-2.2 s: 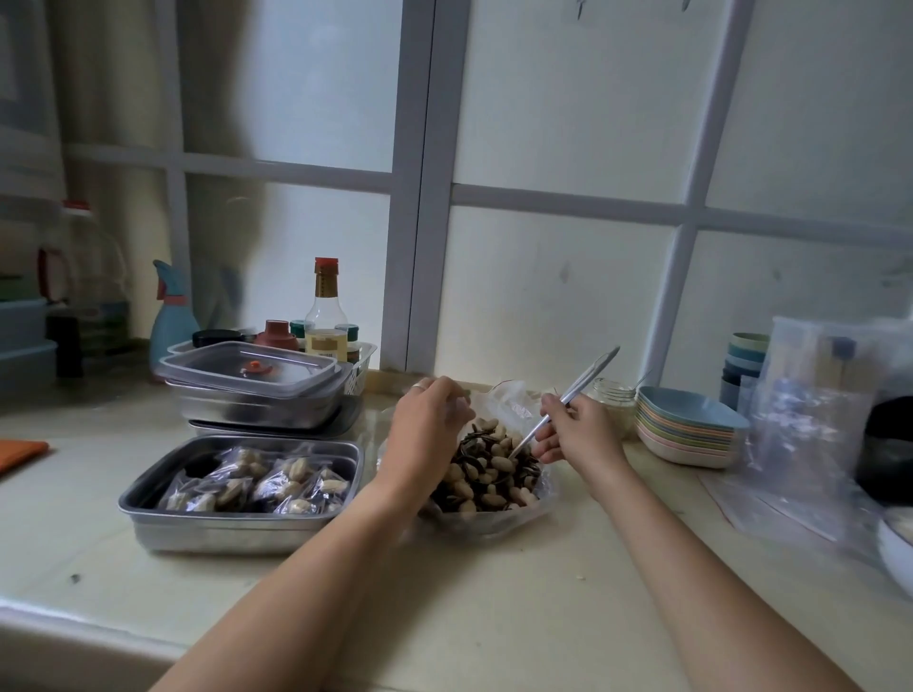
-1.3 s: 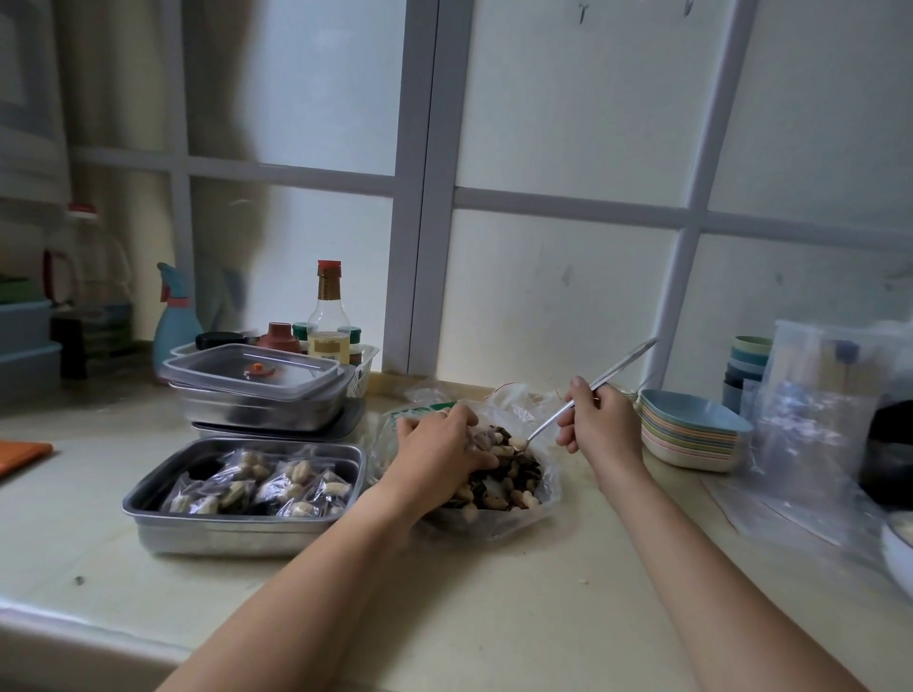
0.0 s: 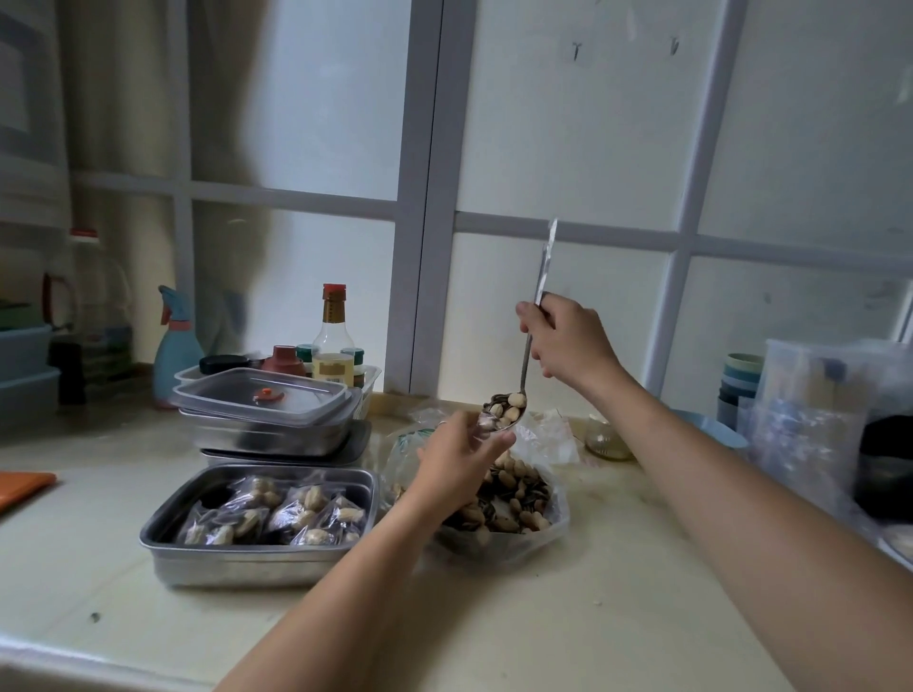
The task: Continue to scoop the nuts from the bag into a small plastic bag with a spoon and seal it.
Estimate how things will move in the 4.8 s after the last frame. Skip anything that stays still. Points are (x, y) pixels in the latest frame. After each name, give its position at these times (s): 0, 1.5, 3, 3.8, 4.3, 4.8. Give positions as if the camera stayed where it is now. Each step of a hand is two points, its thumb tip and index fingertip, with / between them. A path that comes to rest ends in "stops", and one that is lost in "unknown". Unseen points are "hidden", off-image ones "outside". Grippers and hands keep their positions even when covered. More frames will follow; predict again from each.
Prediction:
long metal spoon: (534, 325) (508, 307) (573, 425) (583, 378) (567, 369) (558, 360)
small clear zip bag: (484, 438) (473, 433) (459, 432) (476, 436) (481, 446) (477, 445)
left hand: (511, 431)/(484, 416) (506, 432)/(473, 421) (482, 420)/(435, 401) (500, 436)/(467, 402) (509, 444)/(467, 397) (508, 442)/(459, 395)
right hand: (527, 304)/(531, 333) (494, 301)/(506, 314) (558, 416)/(558, 436) (592, 348)/(584, 373) (570, 345)/(562, 370) (557, 335)/(552, 364)

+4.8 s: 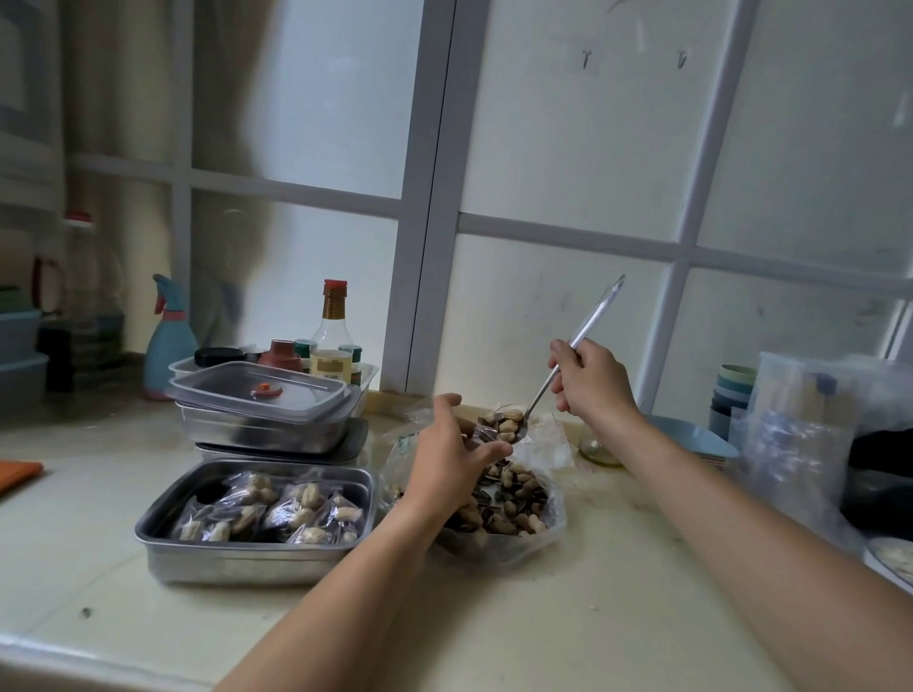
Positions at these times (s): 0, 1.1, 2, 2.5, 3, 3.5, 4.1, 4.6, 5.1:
long metal spoon: (559, 365) (507, 325) (565, 393) (518, 407) (525, 453) (541, 450) (586, 395) (560, 365) (510, 349)
small clear zip bag: (476, 447) (477, 439) (444, 421) (443, 424) (439, 425) (444, 422) (471, 437) (485, 456) (477, 448)
left hand: (508, 445)/(459, 396) (504, 422)/(470, 429) (461, 404)/(450, 411) (456, 408)/(440, 417) (456, 407)/(441, 419) (464, 405)/(450, 414) (490, 430)/(475, 425) (508, 465)/(485, 431) (501, 442)/(471, 418)
right hand: (560, 340)/(554, 369) (493, 323)/(504, 336) (564, 369)/(560, 401) (507, 393)/(505, 420) (522, 430)/(516, 456) (544, 424)/(535, 452) (594, 370)/(581, 395) (563, 343)/(555, 370) (496, 339)/(503, 352)

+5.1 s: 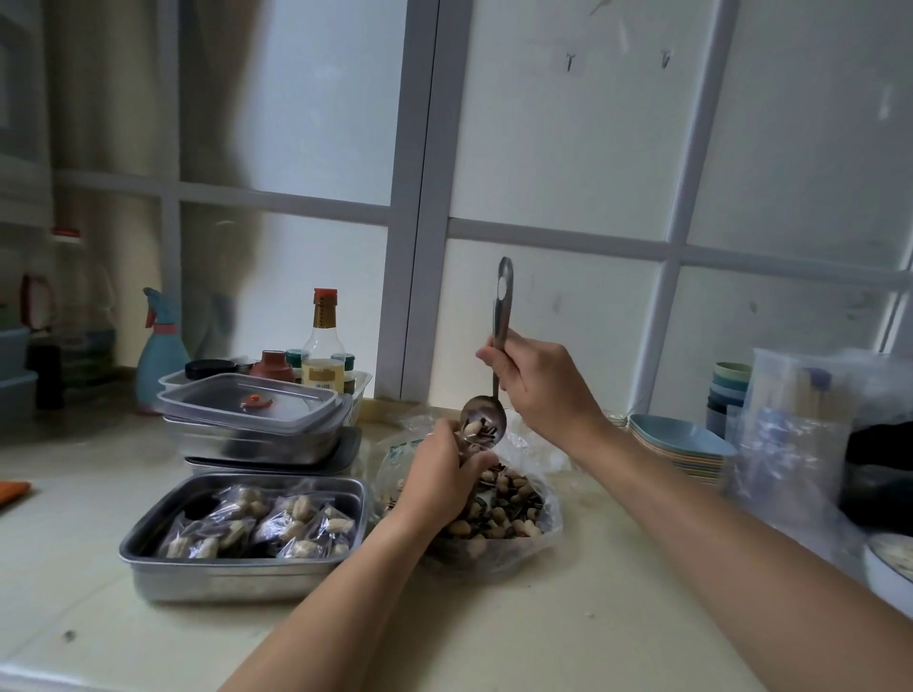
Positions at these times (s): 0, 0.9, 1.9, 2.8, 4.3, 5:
long metal spoon: (498, 354) (552, 425) (515, 499) stops
small clear zip bag: (471, 454) (451, 437) (475, 454) (479, 459) (485, 482) (488, 476)
left hand: (495, 448)/(463, 424) (472, 426)/(441, 400) (491, 447)/(455, 414) (503, 462)/(468, 425) (494, 449)/(490, 449) (489, 445)/(491, 451)
right hand: (485, 344)/(492, 357) (564, 399)/(547, 424) (506, 432)/(491, 432) (510, 448)/(492, 457) (503, 448)/(507, 452) (507, 443)/(502, 455)

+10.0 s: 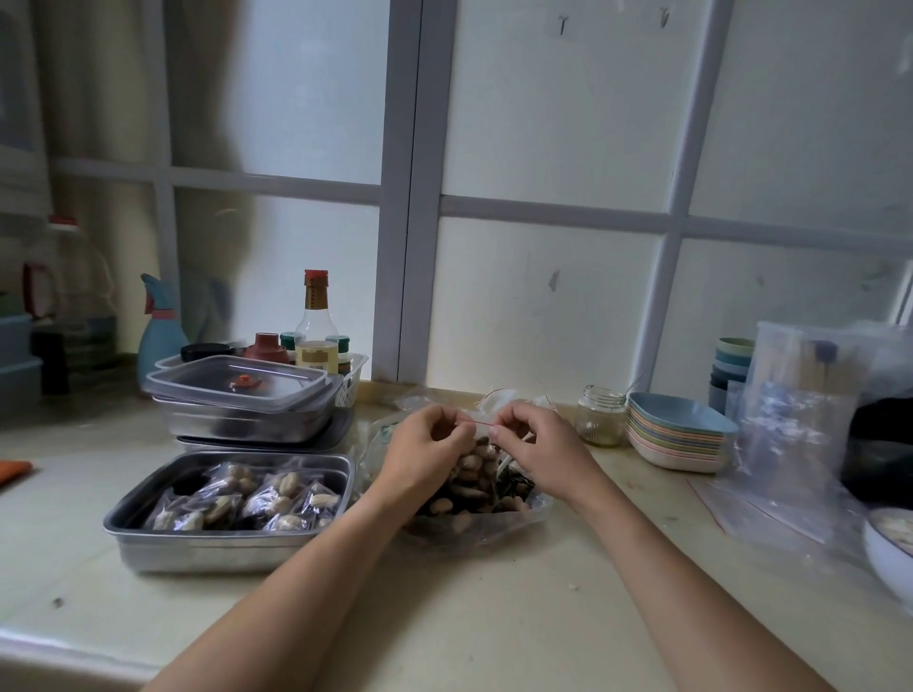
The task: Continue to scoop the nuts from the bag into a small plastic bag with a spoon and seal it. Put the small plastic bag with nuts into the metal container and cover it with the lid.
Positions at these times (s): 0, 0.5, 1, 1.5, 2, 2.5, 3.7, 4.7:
small clear zip bag: (476, 454) (475, 455) (474, 444) (478, 441) (319, 449) (210, 495) (253, 498) (253, 498)
clear lid with orange valve: (238, 381) (238, 381) (238, 381) (238, 381) (238, 381) (238, 381) (234, 389) (206, 352)
left hand: (470, 424)/(470, 433) (467, 423)/(467, 432) (490, 449)/(474, 420) (464, 412)/(465, 414) (265, 428)/(272, 445) (169, 471)/(180, 464) (173, 410)/(161, 397) (94, 309)/(112, 283)
right hand: (491, 428)/(497, 439) (494, 430)/(499, 442) (502, 419)/(488, 418) (470, 465)/(470, 421) (335, 474)/(325, 422) (253, 520)/(227, 507) (312, 399)/(285, 389) (272, 377)/(345, 316)

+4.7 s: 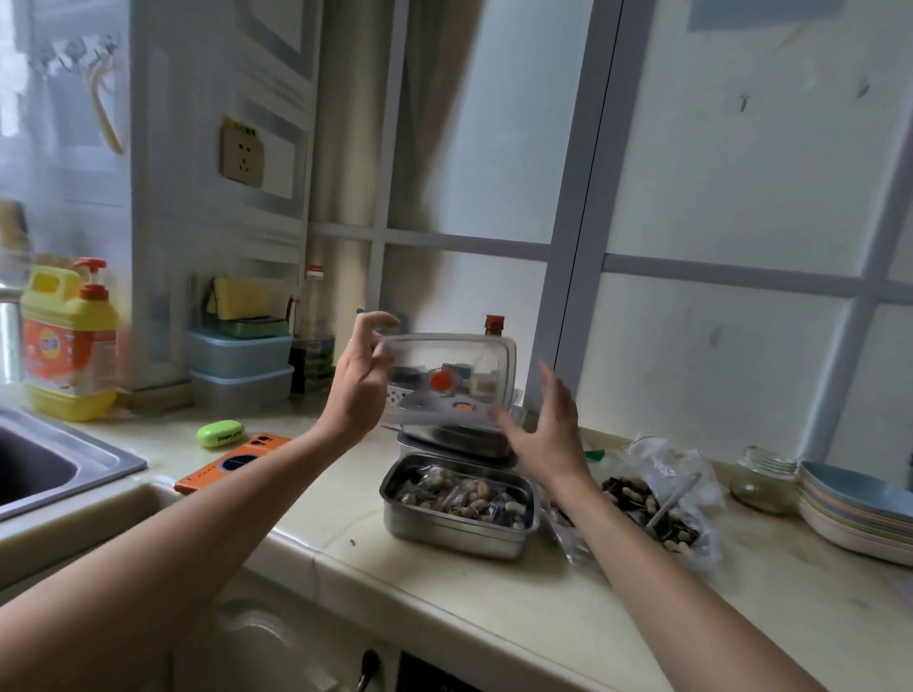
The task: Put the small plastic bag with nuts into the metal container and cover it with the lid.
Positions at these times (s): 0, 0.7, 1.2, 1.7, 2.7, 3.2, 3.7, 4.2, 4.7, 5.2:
clear lid with orange valve: (442, 381) (456, 474) (462, 481) (459, 480) (459, 486) (457, 489) (458, 489) (480, 494) (557, 472) (619, 453)
rectangular metal container: (459, 511) (459, 511) (459, 511) (459, 511) (459, 511) (456, 521) (458, 519) (484, 525) (576, 502) (639, 481)
left hand: (384, 345)/(397, 329) (409, 434)/(409, 439) (417, 434)/(405, 441) (410, 436)/(403, 444) (420, 445)/(400, 453) (447, 447)/(406, 467) (431, 430)/(409, 451) (445, 442)/(435, 472) (480, 490)/(493, 489) (640, 437)/(595, 424)
right hand: (488, 405)/(538, 361) (531, 456)/(532, 483) (547, 465)/(549, 474) (535, 464)/(518, 467) (508, 455)/(527, 474) (480, 461)/(525, 475) (499, 449)/(524, 476) (549, 494)/(555, 506) (654, 419)/(619, 449) (663, 452)/(658, 461)

